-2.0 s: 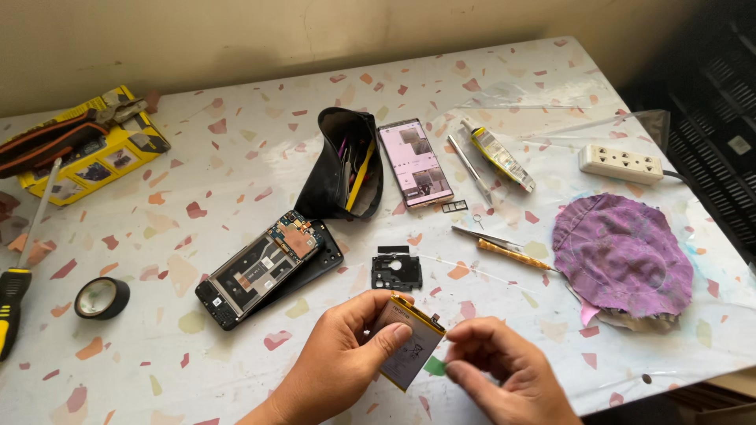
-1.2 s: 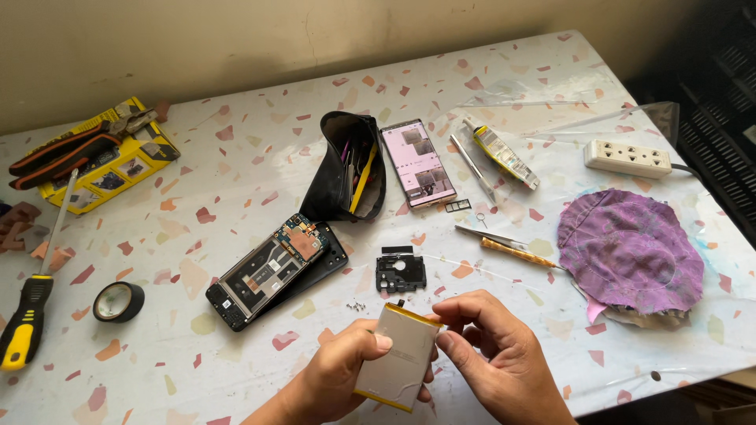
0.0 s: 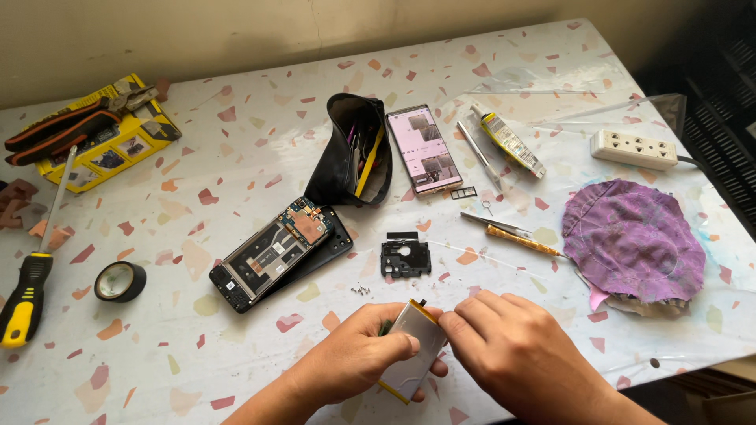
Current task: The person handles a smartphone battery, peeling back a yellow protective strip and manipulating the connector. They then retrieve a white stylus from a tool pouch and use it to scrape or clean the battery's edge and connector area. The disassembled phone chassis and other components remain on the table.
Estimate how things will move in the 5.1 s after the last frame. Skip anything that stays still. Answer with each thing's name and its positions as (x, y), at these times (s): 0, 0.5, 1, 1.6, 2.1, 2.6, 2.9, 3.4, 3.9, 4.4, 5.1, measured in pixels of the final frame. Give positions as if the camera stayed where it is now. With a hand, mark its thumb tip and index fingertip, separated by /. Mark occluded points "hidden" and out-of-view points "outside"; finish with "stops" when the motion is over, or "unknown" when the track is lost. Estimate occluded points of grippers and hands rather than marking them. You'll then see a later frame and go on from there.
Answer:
left hand: (413, 347)/(444, 341) (412, 345)/(446, 335) (412, 348)/(436, 349) (412, 351)/(439, 350) (412, 351)/(435, 357) (413, 354)/(435, 356) (412, 351)/(435, 348) (415, 353)/(431, 357) stops
right hand: (440, 329)/(452, 329) (454, 322)/(451, 326) (444, 330)/(442, 324) (456, 326)/(450, 332) (435, 324)/(441, 322) (451, 318)/(447, 331) (454, 313)/(450, 318) (430, 317)/(438, 321) (438, 313)/(435, 313) (427, 313)/(439, 332) (427, 312)/(426, 310)

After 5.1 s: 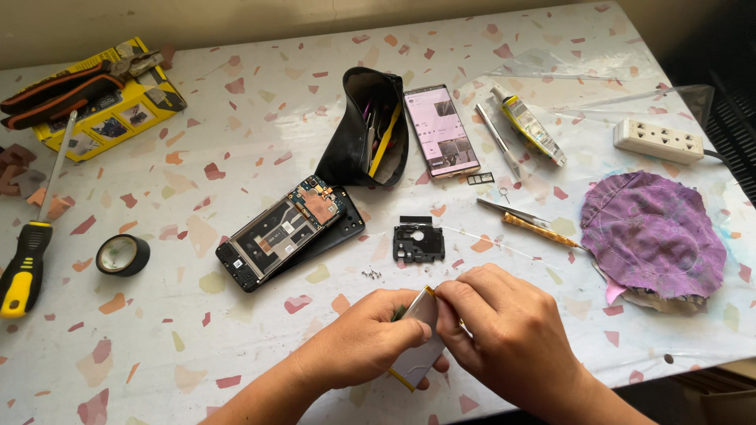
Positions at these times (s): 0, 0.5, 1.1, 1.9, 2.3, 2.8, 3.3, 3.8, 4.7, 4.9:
silver phone battery with yellow edges: (417, 338) (416, 337) (413, 332) (411, 305) (409, 305) (410, 304) (375, 257) (376, 258) (387, 274) (390, 277)
left hand: (423, 337)/(443, 342) (421, 338)/(441, 345) (420, 332)/(440, 339) (412, 302)/(442, 282) (409, 303)/(442, 282) (410, 304)/(442, 282) (381, 251)/(396, 229) (380, 253)/(396, 232) (390, 272)/(410, 262) (392, 273)/(412, 263)
right hand: (444, 297)/(444, 295) (437, 294)/(444, 295) (441, 288)/(440, 289) (473, 121)/(450, 111) (462, 131)/(415, 95) (475, 129)/(428, 81) (433, 189)/(423, 181) (425, 213)/(407, 202) (428, 243)/(422, 256) (428, 243)/(428, 258)

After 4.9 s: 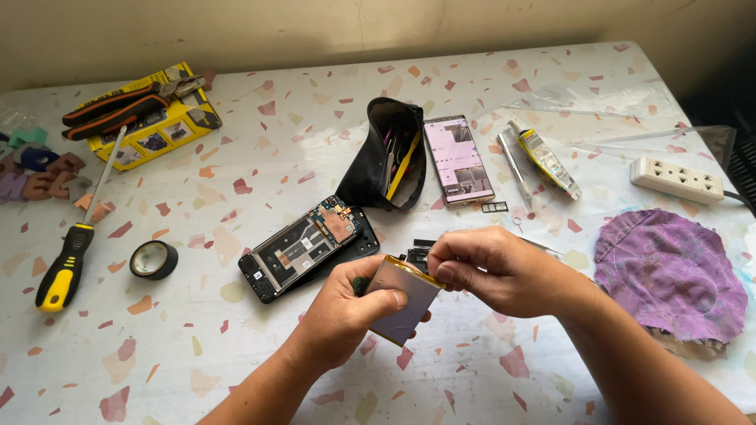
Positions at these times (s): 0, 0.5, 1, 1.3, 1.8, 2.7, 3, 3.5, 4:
silver phone battery with yellow edges: (399, 300) (399, 303) (394, 300) (394, 301) (399, 291) (398, 304) (397, 311) (398, 323) (398, 317)
left hand: (402, 297)/(421, 288) (396, 306)/(421, 291) (394, 303)/(405, 298) (395, 305)/(408, 292) (397, 279)/(415, 251) (393, 285)/(433, 297) (400, 293)/(430, 322) (393, 292)/(447, 323) (395, 289)/(445, 309)
right hand: (438, 269)/(437, 284) (443, 274)/(434, 293) (439, 284)/(428, 290) (434, 286)/(424, 288) (425, 271)/(426, 288) (438, 257)/(432, 246) (421, 269)/(413, 265) (426, 264)/(415, 272) (428, 253)/(424, 255)

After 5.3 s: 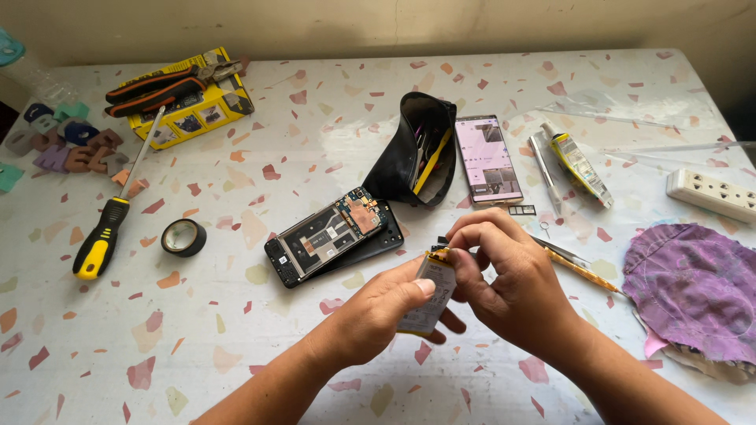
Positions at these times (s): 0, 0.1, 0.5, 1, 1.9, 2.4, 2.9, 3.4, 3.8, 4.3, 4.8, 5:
silver phone battery with yellow edges: (426, 295) (430, 290) (423, 289) (425, 291) (416, 286) (411, 285) (410, 282) (409, 278) (409, 279) (406, 273) (407, 283) (409, 286)
left hand: (431, 284)/(460, 280) (437, 287)/(460, 285) (437, 270)/(444, 298) (434, 276)/(429, 312) (422, 254)/(430, 288) (421, 255)/(426, 289) (412, 251)/(432, 276) (409, 244)/(430, 267) (412, 244)/(429, 267) (432, 261)/(423, 266) (435, 263)/(421, 276) (439, 266)/(425, 278)
right hand: (457, 250)/(458, 254) (455, 254)/(456, 257) (450, 267)/(449, 272) (453, 268)/(455, 281) (456, 267)/(457, 247) (434, 264)/(430, 251) (441, 254)/(443, 253) (447, 248)/(450, 240) (451, 248)/(458, 230) (450, 251)/(463, 230) (451, 257)/(458, 243) (451, 257)/(449, 249)

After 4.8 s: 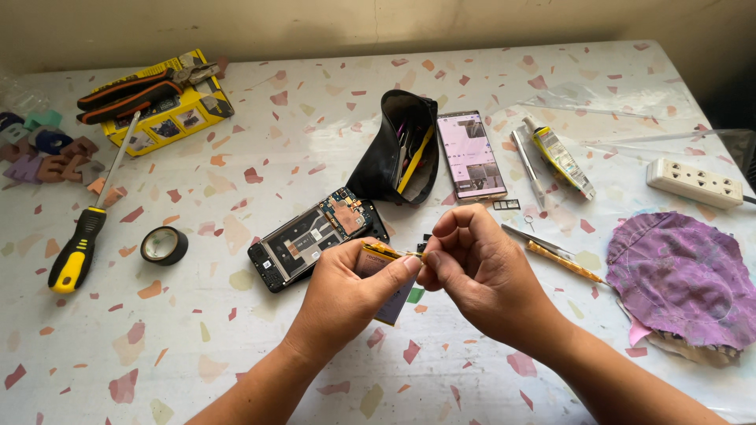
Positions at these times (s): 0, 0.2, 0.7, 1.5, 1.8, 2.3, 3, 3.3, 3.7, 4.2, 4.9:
silver phone battery with yellow edges: (389, 283) (391, 287) (395, 305) (400, 300) (399, 301) (394, 286) (386, 270) (390, 262) (387, 260) stops
left hand: (416, 262)/(403, 275) (420, 265)/(407, 278) (423, 289)/(419, 297) (419, 303)/(415, 293) (421, 301)/(414, 290) (431, 326)/(413, 266) (420, 304)/(410, 209) (412, 291)/(391, 229) (407, 284)/(384, 231) (408, 282)/(379, 234) (410, 286)/(390, 235)
right hand: (432, 255)/(439, 241) (432, 256)/(430, 247) (432, 266)/(422, 251) (443, 281)/(427, 279) (439, 290)/(439, 287) (436, 277)/(428, 278) (431, 270)/(420, 270) (436, 259)/(416, 249) (424, 274)/(417, 252) (434, 266)/(438, 275) (428, 270)/(424, 262)

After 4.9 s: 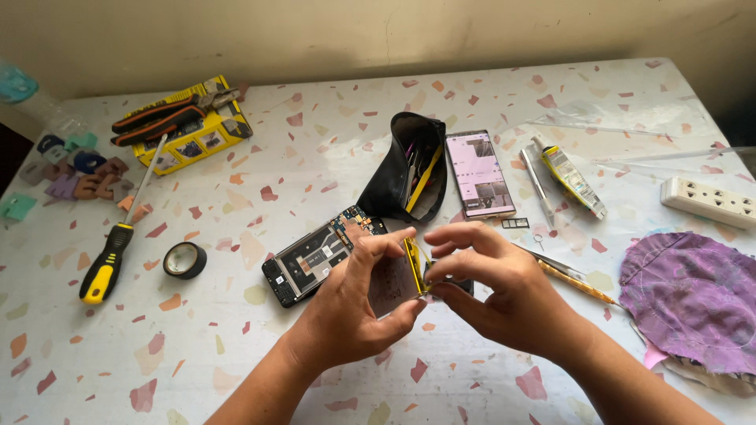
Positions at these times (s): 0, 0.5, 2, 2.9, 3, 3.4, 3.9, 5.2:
silver phone battery with yellow edges: (395, 276) (392, 285) (414, 311) (405, 314) (404, 315) (400, 309) (397, 301) (409, 305)
left hand: (418, 305)/(399, 255) (399, 296)/(407, 275) (412, 279)/(411, 261) (408, 284)/(419, 281) (406, 283)/(415, 281) (400, 271)/(405, 271) (391, 263)/(397, 261) (412, 287)/(410, 243)
right hand: (435, 290)/(431, 281) (427, 299)/(427, 274) (434, 271)/(429, 274) (434, 274)/(429, 273) (434, 276)/(427, 276) (447, 264)/(437, 264) (465, 243)/(460, 245) (432, 272)/(427, 262)

